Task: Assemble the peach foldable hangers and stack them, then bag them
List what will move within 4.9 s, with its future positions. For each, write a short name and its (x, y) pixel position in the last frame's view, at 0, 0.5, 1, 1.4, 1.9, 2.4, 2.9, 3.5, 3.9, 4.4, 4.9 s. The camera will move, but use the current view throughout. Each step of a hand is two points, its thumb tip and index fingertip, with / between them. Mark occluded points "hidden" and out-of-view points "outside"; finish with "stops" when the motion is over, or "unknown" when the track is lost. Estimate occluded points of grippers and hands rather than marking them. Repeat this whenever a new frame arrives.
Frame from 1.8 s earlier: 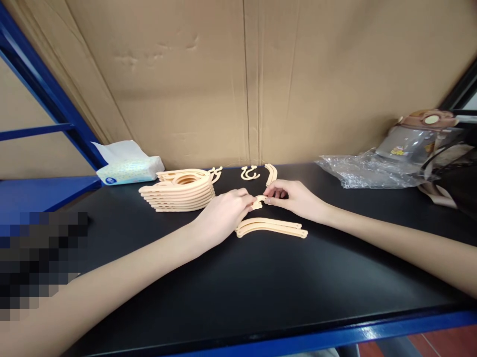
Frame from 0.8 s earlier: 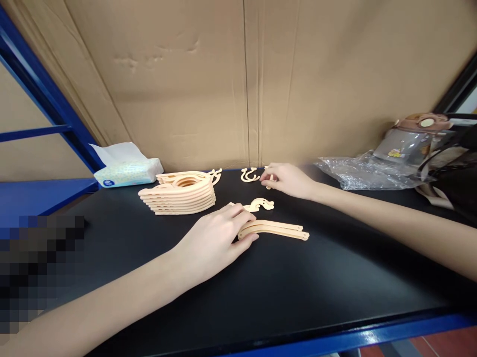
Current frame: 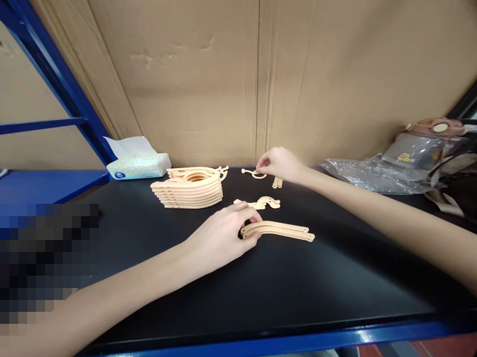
peach hanger hook: (257, 177) (255, 175) (291, 176) (295, 187) (295, 193) (293, 195) (293, 197) (292, 194) (292, 193) (290, 194) (288, 197)
long peach hanger arm: (277, 231) (277, 231) (277, 231) (277, 231) (277, 231) (280, 229) (277, 226) (278, 226) (286, 237) (244, 232) (249, 207)
left hand: (258, 232)/(261, 230) (259, 234)/(265, 227) (259, 238)/(266, 230) (264, 234)/(266, 226) (265, 239)/(252, 227) (259, 230)/(257, 220) (262, 228)/(258, 224) (263, 238)/(254, 232) (263, 225)/(255, 224) (250, 193)/(251, 206) (258, 204)/(255, 222)
right hand: (259, 170)/(257, 173) (248, 171)/(251, 171) (297, 168)/(289, 173) (295, 187)/(290, 191) (291, 203)/(289, 194) (290, 204)/(287, 197) (288, 206)/(287, 201) (288, 205)/(284, 205) (288, 205)/(288, 207) (287, 206)/(285, 208) (284, 212)/(285, 215)

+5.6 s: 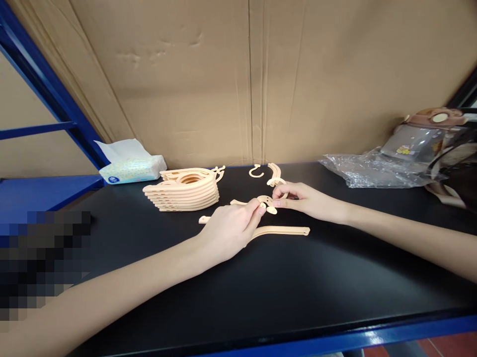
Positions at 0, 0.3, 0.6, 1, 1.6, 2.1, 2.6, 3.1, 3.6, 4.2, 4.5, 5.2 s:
peach hanger hook: (277, 188) (281, 189) (281, 186) (283, 185) (279, 190) (277, 189) (279, 188) (279, 187) (278, 187) (272, 175) (265, 184) (259, 190)
long peach hanger arm: (233, 214) (232, 214) (230, 215) (237, 213) (241, 212) (244, 211) (243, 213) (242, 213) (240, 213) (227, 213) (225, 223) (229, 235)
long peach hanger arm: (277, 230) (277, 230) (277, 230) (277, 230) (277, 230) (277, 230) (277, 230) (277, 230) (277, 230) (277, 230) (280, 229) (290, 219)
left hand: (263, 209)/(258, 218) (258, 212)/(251, 224) (253, 215)/(254, 222) (259, 213)/(252, 224) (263, 217)/(263, 219) (266, 218)/(266, 223) (265, 219)/(265, 222) (264, 219)/(264, 224) (264, 220)/(266, 214) (263, 210)/(267, 201) (268, 215)/(267, 214) (262, 209)/(263, 212)
right hand: (272, 203)/(277, 209) (272, 202)/(275, 208) (275, 199)/(275, 206) (275, 200)/(272, 205) (278, 200)/(274, 205) (279, 200)/(274, 206) (277, 202)/(275, 208) (276, 201)/(275, 208) (274, 205)/(273, 211) (279, 222)/(270, 205) (277, 235)/(276, 232) (278, 228)/(290, 224)

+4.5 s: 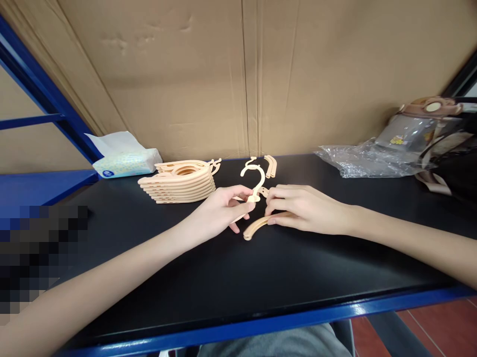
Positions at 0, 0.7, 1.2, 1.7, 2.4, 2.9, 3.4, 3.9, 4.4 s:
peach hanger hook: (259, 175) (253, 180) (255, 182) (257, 189) (258, 181) (259, 184) (266, 194) (265, 193) (270, 198)
long peach hanger arm: (220, 212) (223, 223) (225, 225) (226, 228) (227, 228) (227, 229) (227, 222) (224, 225) (271, 234)
long peach hanger arm: (273, 217) (283, 208) (283, 208) (284, 208) (283, 214) (284, 215) (283, 206) (273, 195) (285, 200)
left hand: (261, 204)/(261, 204) (255, 198)/(257, 202) (257, 200)/(260, 202) (260, 205)/(263, 206) (260, 207)/(263, 208) (263, 212)/(263, 217) (268, 224)/(267, 227) (270, 227)/(262, 234) (271, 242)/(281, 233)
right hand: (270, 223)/(269, 220) (272, 216)/(284, 213) (271, 214)/(279, 210) (270, 218)/(280, 212) (271, 218)/(275, 219) (270, 222)/(269, 224) (271, 223)/(285, 205) (271, 222)/(271, 190) (276, 204)/(279, 206)

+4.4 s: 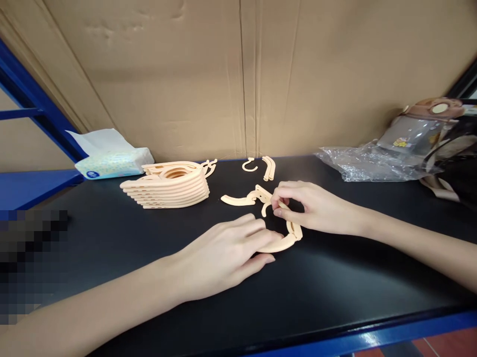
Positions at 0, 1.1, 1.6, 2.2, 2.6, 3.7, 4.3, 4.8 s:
peach hanger hook: (268, 206) (278, 218) (281, 212) (285, 205) (280, 190) (275, 192) (276, 198) (274, 199)
long peach hanger arm: (268, 248) (284, 232) (291, 227) (291, 226) (287, 212) (287, 218) (287, 223) (286, 225)
long peach hanger arm: (284, 208) (280, 207) (281, 206) (288, 197) (285, 183) (279, 181) (279, 189) (279, 191)
small peach hanger clip: (244, 201) (244, 201) (253, 197) (249, 202) (246, 199) (247, 219) (248, 223) (247, 227)
left hand: (269, 258)/(280, 246) (257, 232)/(264, 230) (253, 208)/(258, 199) (240, 211)/(251, 205) (238, 209)/(248, 205) (265, 227)/(248, 236) (259, 230)/(241, 234) (257, 234)/(239, 229)
right hand: (275, 213)/(278, 216) (281, 210)/(274, 213) (283, 236)/(278, 232) (287, 227)/(293, 230) (283, 214)/(283, 218) (273, 225)/(271, 227) (274, 231)/(272, 234) (271, 234)/(269, 238)

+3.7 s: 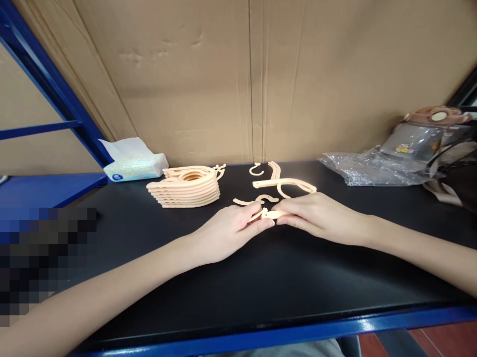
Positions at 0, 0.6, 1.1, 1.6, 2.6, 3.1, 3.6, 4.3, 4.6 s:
peach hanger hook: (281, 191) (282, 197) (281, 198) (280, 197) (279, 202) (280, 201) (279, 200) (278, 194) (278, 192)
long peach hanger arm: (292, 214) (292, 219) (291, 221) (290, 223) (290, 225) (289, 224) (288, 224) (286, 221) (288, 220)
long peach hanger arm: (285, 181) (285, 189) (284, 190) (284, 189) (284, 196) (284, 193) (284, 193) (282, 186) (282, 183)
small peach hanger clip: (256, 215) (257, 220) (255, 223) (254, 225) (256, 228) (253, 226) (253, 226) stops
left hand: (273, 221)/(257, 230) (267, 225)/(251, 229) (265, 229)/(249, 225) (264, 231)/(248, 231) (264, 231)/(245, 226) (262, 231)/(245, 229) (261, 232)/(244, 232) (262, 232)/(249, 235) (262, 233)/(251, 235)
right hand: (280, 220)/(278, 223) (280, 225)/(278, 230) (278, 228)/(276, 233) (278, 228)/(279, 233) (279, 232)/(273, 236) (277, 230)/(276, 234) (277, 230)/(275, 234) (282, 220)/(277, 216) (288, 192)/(284, 196)

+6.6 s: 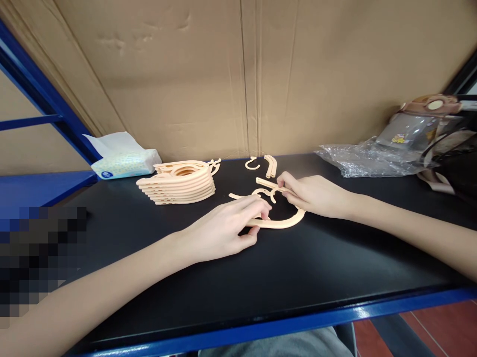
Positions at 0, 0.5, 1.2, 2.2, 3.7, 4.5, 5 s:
peach hanger hook: (273, 195) (270, 209) (258, 219) (248, 230) hidden hidden hidden
long peach hanger arm: (277, 224) (276, 227) (242, 230) (229, 215) (233, 200) (231, 193) (230, 193)
long peach hanger arm: (280, 188) (280, 202) (268, 239) (256, 244) (249, 234) (248, 213) (245, 215)
small peach hanger clip: (253, 194) (253, 194) (253, 194) (262, 197) (276, 194) (276, 198) (275, 201)
left hand: (253, 227)/(266, 225) (254, 213)/(243, 216) (253, 224)/(246, 216) (252, 213)/(251, 210) (267, 246)/(265, 222) (265, 212)/(255, 218) (264, 213)/(256, 224)
right hand: (285, 192)/(282, 189) (285, 205)/(277, 202) (273, 240)/(268, 232) (283, 194)/(276, 200) (283, 193)/(290, 199) (278, 197)/(291, 211) (272, 206)/(291, 213)

